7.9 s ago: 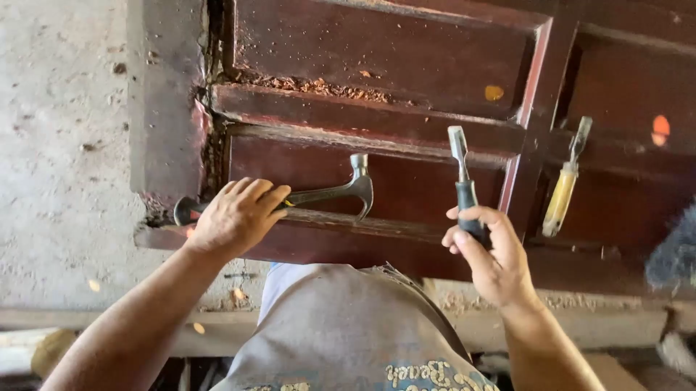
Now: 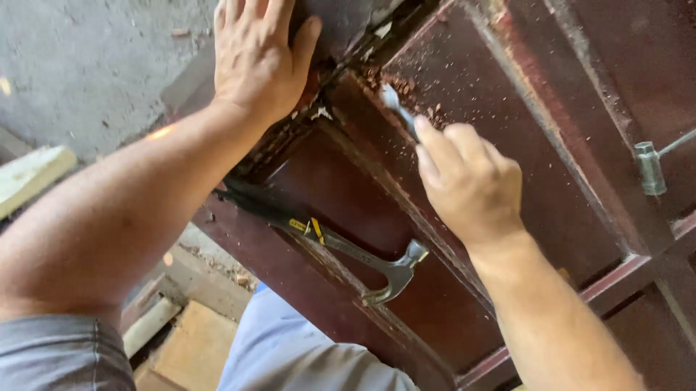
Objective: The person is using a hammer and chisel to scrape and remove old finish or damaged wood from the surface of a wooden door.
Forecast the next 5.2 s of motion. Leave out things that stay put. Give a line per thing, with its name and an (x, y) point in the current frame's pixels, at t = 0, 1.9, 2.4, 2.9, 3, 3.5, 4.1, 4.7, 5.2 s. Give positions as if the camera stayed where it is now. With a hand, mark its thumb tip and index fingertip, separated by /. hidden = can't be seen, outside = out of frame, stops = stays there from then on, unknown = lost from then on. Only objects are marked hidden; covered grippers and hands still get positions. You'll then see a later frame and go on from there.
dark-handled chisel: (411, 122) (443, 156) (456, 174) (426, 136) (433, 147) (440, 163) (386, 231) (491, 213) (489, 211)
right hand: (430, 145)/(423, 130) (464, 175)/(452, 163) (469, 191)/(458, 178) (444, 160)/(435, 148) (446, 173)/(442, 158) (452, 181)/(445, 170) (405, 244)/(407, 234) (493, 228)/(504, 219) (497, 223)/(494, 212)

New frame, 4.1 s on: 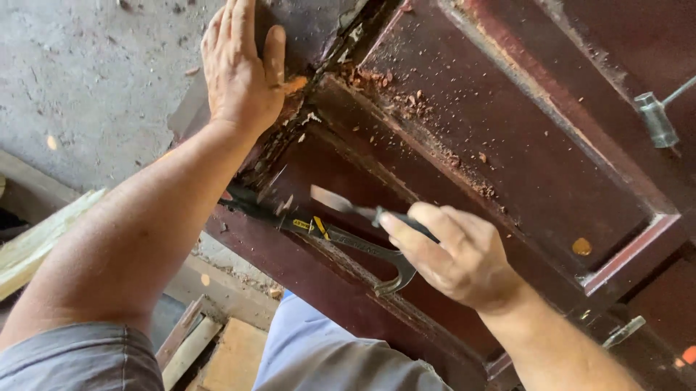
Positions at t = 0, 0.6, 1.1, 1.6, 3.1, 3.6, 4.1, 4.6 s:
dark-handled chisel: (372, 215) (489, 190) (483, 187) (433, 140) (423, 139) (427, 150) (384, 106) (470, 227)
left hand: (273, 28)/outside (275, 27)/outside (277, 27)/outside (279, 27)/outside (277, 28)/outside (279, 28)/outside (279, 32)/(259, 8) (281, 30)/outside
right hand: (394, 227)/(390, 215) (494, 205)/(502, 194) (494, 199)/(487, 188) (453, 157)/(445, 150) (438, 158)/(433, 143) (434, 159)/(426, 144) (406, 130)/(398, 112) (471, 249)/(484, 231)

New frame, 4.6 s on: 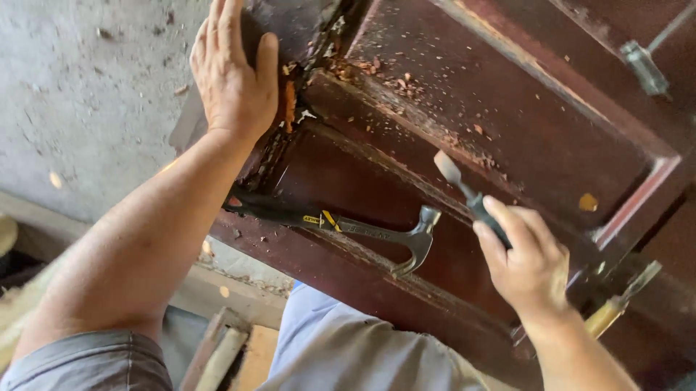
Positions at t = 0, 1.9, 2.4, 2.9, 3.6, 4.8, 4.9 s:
dark-handled chisel: (474, 201) (405, 93) (398, 97) (405, 90) (414, 92) (433, 116) (421, 101)
left hand: (268, 37)/outside (392, 93)/(404, 91) (388, 97)/(409, 94) (381, 94)/(401, 84) (400, 101)/(420, 92) (420, 114)/(437, 107) (404, 105)/(425, 98)

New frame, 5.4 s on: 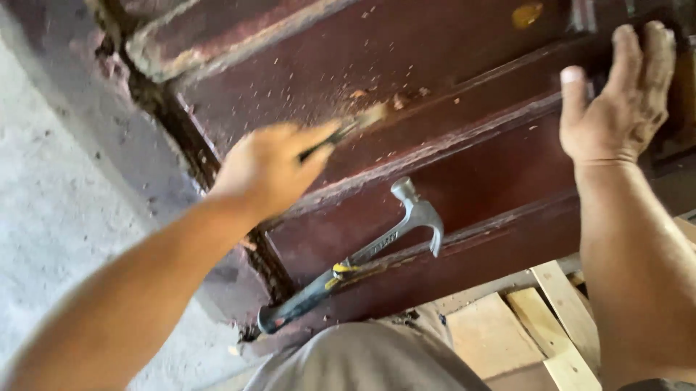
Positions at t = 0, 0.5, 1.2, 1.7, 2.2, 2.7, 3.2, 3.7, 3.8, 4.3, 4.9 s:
dark-handled chisel: (333, 137) (317, 135) (314, 141) (317, 145) (331, 141) (302, 160) (337, 138) (314, 154) (344, 133) (313, 138) (321, 144)
left hand: (324, 150)/(332, 124) (300, 154)/(310, 125) (298, 161)/(306, 133) (313, 157)/(322, 129) (320, 157)/(327, 124) (298, 171)/(303, 142) (330, 155)/(335, 119) (312, 168)/(318, 136) (328, 155)/(333, 125) (304, 163)/(313, 134) (313, 160)/(318, 132)

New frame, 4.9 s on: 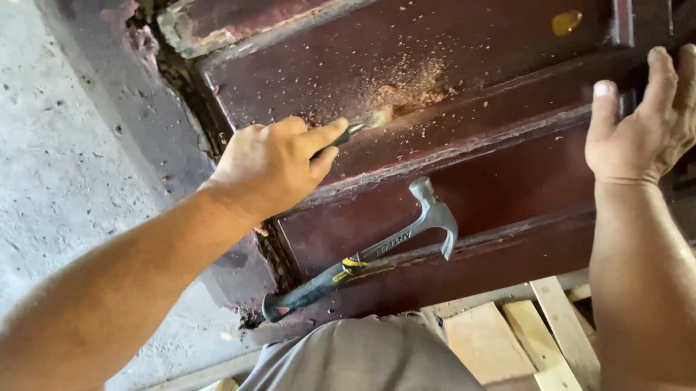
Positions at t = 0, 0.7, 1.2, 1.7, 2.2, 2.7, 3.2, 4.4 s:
dark-handled chisel: (341, 135) (313, 153) (330, 138) (294, 161) (374, 122) (369, 117) (368, 121) (342, 137)
left hand: (332, 151)/(339, 123) (303, 166)/(311, 136) (318, 156)/(326, 126) (294, 172)/(301, 145) (361, 143)/(369, 111) (360, 141)/(370, 107) (356, 144)/(367, 114) (339, 153)/(348, 120)
right hand: (604, 80)/(658, 46) (605, 84)/(656, 48) (609, 83)/(655, 48) (604, 87)/(650, 52) (606, 79)/(656, 48) (624, 75)/(666, 43) (617, 75)/(665, 46) (616, 76)/(661, 48)

